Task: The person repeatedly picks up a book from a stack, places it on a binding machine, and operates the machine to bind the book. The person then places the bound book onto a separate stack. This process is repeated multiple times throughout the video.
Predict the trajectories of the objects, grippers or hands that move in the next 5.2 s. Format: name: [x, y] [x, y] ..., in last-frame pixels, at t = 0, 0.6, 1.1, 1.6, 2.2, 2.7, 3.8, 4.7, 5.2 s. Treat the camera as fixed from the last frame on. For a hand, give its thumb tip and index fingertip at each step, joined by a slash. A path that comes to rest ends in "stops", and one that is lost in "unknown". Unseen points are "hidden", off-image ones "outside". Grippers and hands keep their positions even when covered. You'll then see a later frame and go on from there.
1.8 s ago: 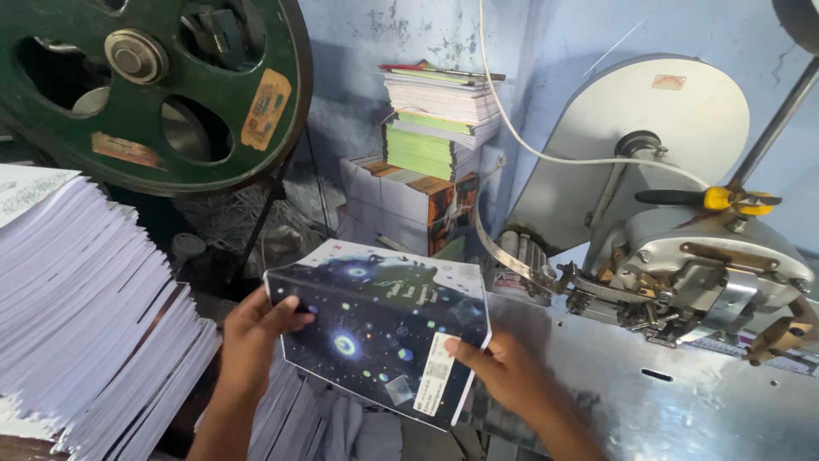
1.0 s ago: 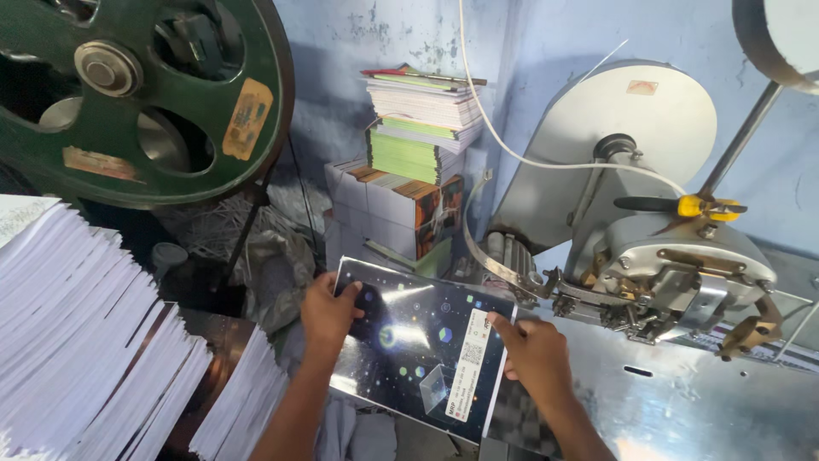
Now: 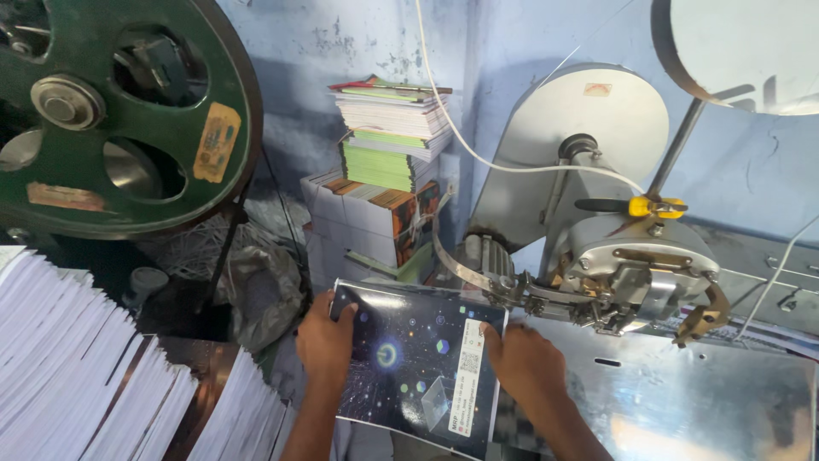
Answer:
notebook with dark space-themed cover: [412, 368] [445, 373] [481, 379] [502, 381] [531, 384] [539, 387] [554, 388] [607, 399] [608, 399]
left hand: [353, 307]/[332, 295] [381, 316]/[357, 282] [412, 324]/[389, 292] [432, 330]/[408, 292] [458, 332]/[437, 308] [466, 333]/[443, 307] [484, 337]/[474, 318] [535, 348]/[526, 329] [535, 347]/[524, 327]
right hand: [484, 327]/[509, 347] [517, 337]/[537, 359] [553, 344]/[575, 374] [577, 348]/[598, 375] [612, 357]/[644, 375] [621, 354]/[630, 326] [634, 353]/[639, 322] [619, 353]/[634, 324] [619, 353]/[631, 323]

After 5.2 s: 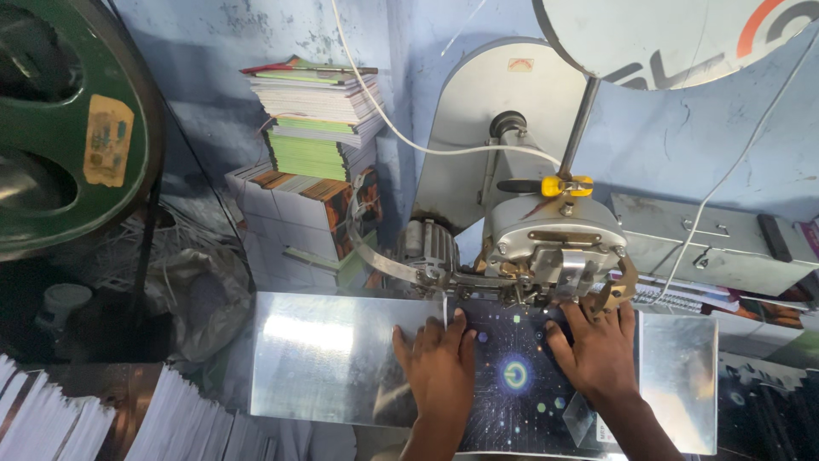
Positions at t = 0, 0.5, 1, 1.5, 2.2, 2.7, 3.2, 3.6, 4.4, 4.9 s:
notebook with dark space-themed cover: [540, 378] [543, 379] [567, 378] [605, 382] [609, 383] [609, 383] [611, 382] [614, 382] [670, 380] [708, 378]
left hand: [471, 333]/[460, 314] [473, 335]/[462, 315] [498, 343]/[486, 315] [524, 352]/[516, 318] [527, 351]/[522, 319] [528, 353]/[523, 320] [528, 355]/[524, 320] [534, 358]/[530, 323] [553, 398]/[540, 344] [549, 398]/[542, 345]
right hand: [550, 331]/[561, 300] [553, 332]/[562, 301] [555, 331]/[554, 298] [539, 323]/[561, 309] [544, 325]/[558, 306] [544, 325]/[558, 305] [550, 325]/[569, 300] [614, 358]/[607, 304] [684, 340]/[678, 318] [750, 341]/[752, 321]

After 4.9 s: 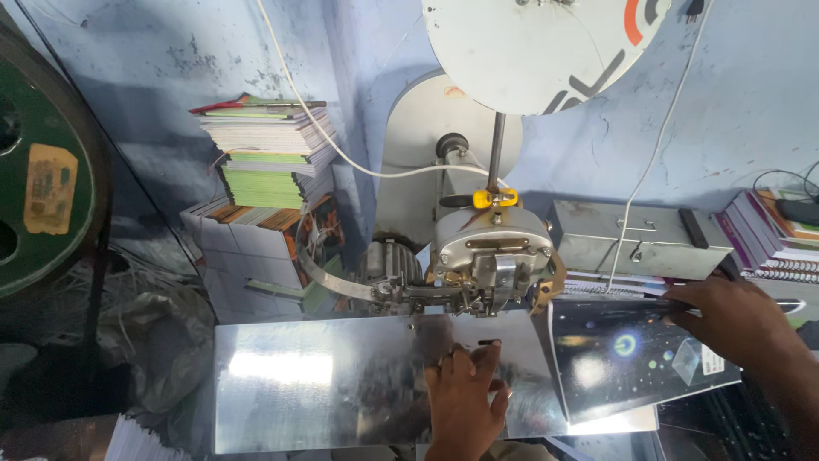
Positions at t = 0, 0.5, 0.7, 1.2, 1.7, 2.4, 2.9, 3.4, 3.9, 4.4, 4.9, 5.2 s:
notebook with dark space-themed cover: [642, 359] [662, 331] [684, 303] [715, 247] [670, 324] [661, 352] [654, 348] [644, 347] [641, 343] [641, 350] [645, 356] [645, 358]
left hand: [505, 395]/[495, 345] [503, 395]/[496, 347] [503, 393]/[496, 345] [503, 392]/[499, 345] [504, 395]/[498, 347] [512, 390]/[499, 350] [568, 345]/[565, 347] [581, 339]/[586, 361] [580, 336]/[576, 364] [576, 338]/[588, 359] stops
right hand: [671, 320]/[672, 302] [721, 320]/[719, 307] [753, 304]/[755, 295] [779, 271]/[786, 288] [679, 339]/[656, 310] [624, 372]/[611, 320] [605, 372]/[603, 327] [586, 369]/[599, 327] [577, 388]/[593, 332] [648, 405]/[685, 382] [700, 429]/[682, 418] [738, 427]/[711, 415]

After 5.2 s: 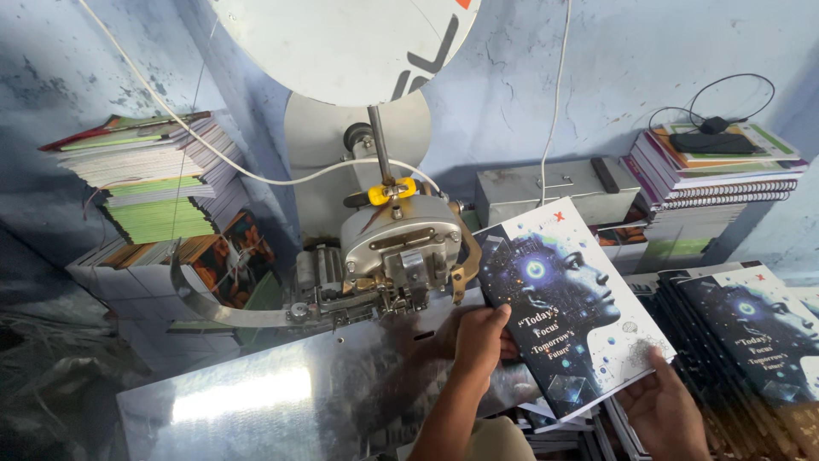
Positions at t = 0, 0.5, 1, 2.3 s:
notebook with dark space-themed cover: [571, 307] [573, 306] [586, 311] [634, 361]
right hand: [656, 351]/[635, 345] [645, 364]/[628, 351] [640, 384]/[634, 368] [668, 429]/[663, 421]

